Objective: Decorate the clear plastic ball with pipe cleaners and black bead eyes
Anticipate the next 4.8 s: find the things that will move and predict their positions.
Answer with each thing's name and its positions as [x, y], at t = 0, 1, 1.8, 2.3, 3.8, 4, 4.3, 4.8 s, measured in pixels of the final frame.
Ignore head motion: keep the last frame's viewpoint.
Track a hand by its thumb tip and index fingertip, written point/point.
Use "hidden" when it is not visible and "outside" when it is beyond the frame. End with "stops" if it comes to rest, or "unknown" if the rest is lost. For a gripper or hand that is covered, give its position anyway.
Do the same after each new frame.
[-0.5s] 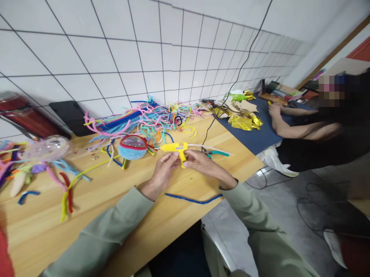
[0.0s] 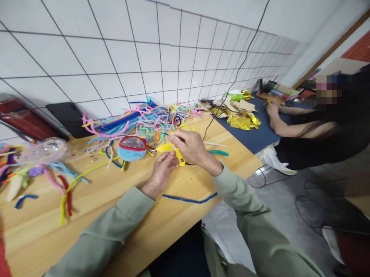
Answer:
yellow hot glue gun: [172, 149] [169, 146] [174, 149] [177, 155] [170, 177] stops
translucent glue stick: [213, 144] [198, 140] [204, 143] [206, 140] [187, 135] [186, 137] stops
teal-handled pliers: [216, 152] [216, 152] [216, 152] [216, 152] [216, 152] [207, 154] [209, 156] [232, 154]
left hand: [177, 152]/[174, 154] [174, 147]/[171, 150] [178, 150]/[175, 155] [181, 156]/[179, 160] [179, 150]/[181, 153] [178, 151]/[179, 154] [180, 152]/[182, 153] [180, 150]/[180, 149]
right hand: [170, 135]/[176, 145] [183, 179]/[183, 179] [203, 148]/[200, 149] [207, 137]/[208, 140] [205, 147]/[205, 143] [211, 162]/[215, 149] [213, 163]/[215, 151] [239, 153]/[233, 153]

